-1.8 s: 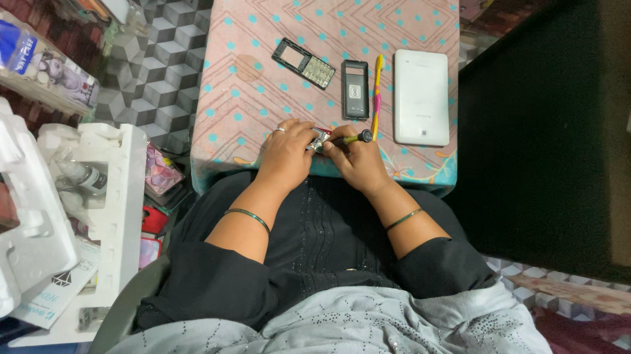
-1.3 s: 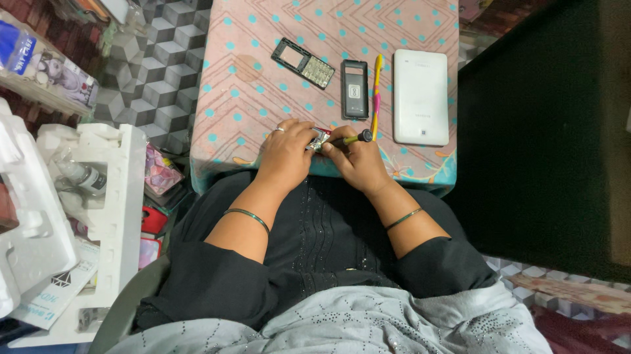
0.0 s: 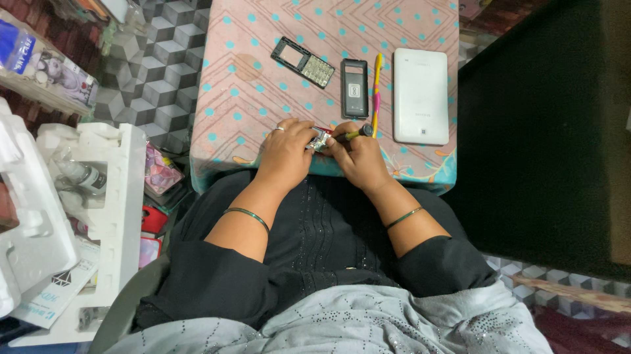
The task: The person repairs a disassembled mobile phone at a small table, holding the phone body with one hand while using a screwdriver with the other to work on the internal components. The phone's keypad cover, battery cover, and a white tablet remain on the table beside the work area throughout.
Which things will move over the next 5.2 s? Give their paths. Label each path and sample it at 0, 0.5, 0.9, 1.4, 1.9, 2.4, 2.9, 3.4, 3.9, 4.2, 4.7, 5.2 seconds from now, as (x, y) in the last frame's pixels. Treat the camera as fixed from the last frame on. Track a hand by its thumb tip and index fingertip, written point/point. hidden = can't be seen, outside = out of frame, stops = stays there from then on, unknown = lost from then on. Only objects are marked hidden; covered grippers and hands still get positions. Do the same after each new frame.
black and yellow-green screwdriver: (350, 135) (372, 126) (354, 134) (352, 134) (353, 131) (353, 131) (353, 133) (343, 140) (346, 136) stops
right hand: (329, 140)/(334, 138) (352, 123)/(354, 120) (333, 139)/(339, 134) (333, 137)/(338, 133) (333, 135)/(338, 130) (333, 137)/(339, 133) (333, 136)/(339, 133) (325, 142)/(331, 135) stops

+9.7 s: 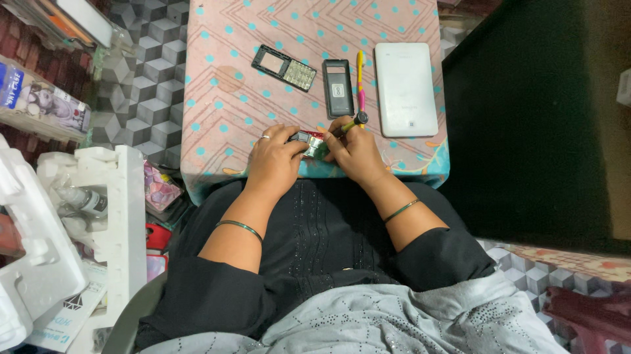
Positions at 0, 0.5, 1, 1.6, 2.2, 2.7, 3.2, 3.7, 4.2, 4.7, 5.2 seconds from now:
black and yellow-green screwdriver: (345, 128) (350, 125) (357, 123) (357, 123) (366, 118) (367, 119) (364, 119) (366, 119) (358, 123) (350, 128) (354, 125)
left hand: (300, 155)/(305, 149) (301, 156)/(306, 148) (302, 157)/(306, 148) (302, 156)/(305, 148) (302, 156)/(301, 142) (298, 157)/(298, 134) (298, 157)/(283, 121) (296, 156)/(293, 126) (309, 159)/(311, 146) stops
right hand: (326, 135)/(330, 134) (328, 129)/(332, 128) (336, 130)/(340, 127) (337, 133)/(341, 129) (345, 121)/(350, 118) (345, 119)/(350, 116) (342, 118)/(345, 118) (345, 120)/(349, 120) (332, 129)/(334, 126) (331, 135)/(337, 131) (333, 134)/(337, 131)

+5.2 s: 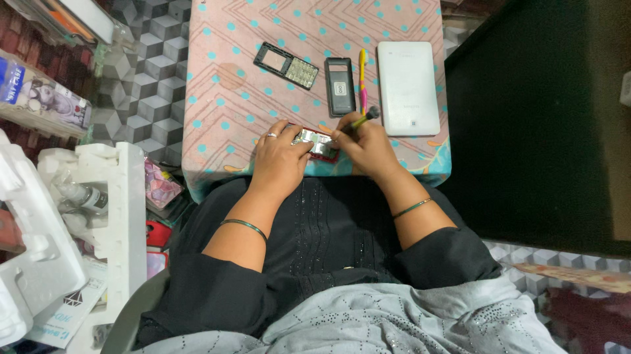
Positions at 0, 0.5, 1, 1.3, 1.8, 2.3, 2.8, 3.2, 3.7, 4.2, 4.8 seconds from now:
black and yellow-green screwdriver: (356, 124) (358, 124) (358, 125) (357, 125) (355, 127) (358, 123) (364, 122) (352, 129) (345, 135) (339, 139) (346, 136)
left hand: (306, 156)/(312, 145) (305, 156)/(311, 147) (305, 156)/(311, 146) (305, 156)/(311, 147) (305, 155)/(311, 146) (304, 155)/(310, 146) (305, 156)/(302, 125) (303, 153)/(296, 131) (304, 154)/(296, 128) (300, 153)/(294, 126) (307, 159)/(300, 133)
right hand: (334, 132)/(339, 130) (339, 139)/(345, 137) (337, 140)/(343, 136) (338, 139)/(343, 136) (336, 142)/(343, 136) (340, 138)/(346, 136) (337, 126)/(338, 119) (333, 136)/(338, 131) (323, 138)/(327, 131) (318, 144)/(322, 136) (323, 140)/(328, 133)

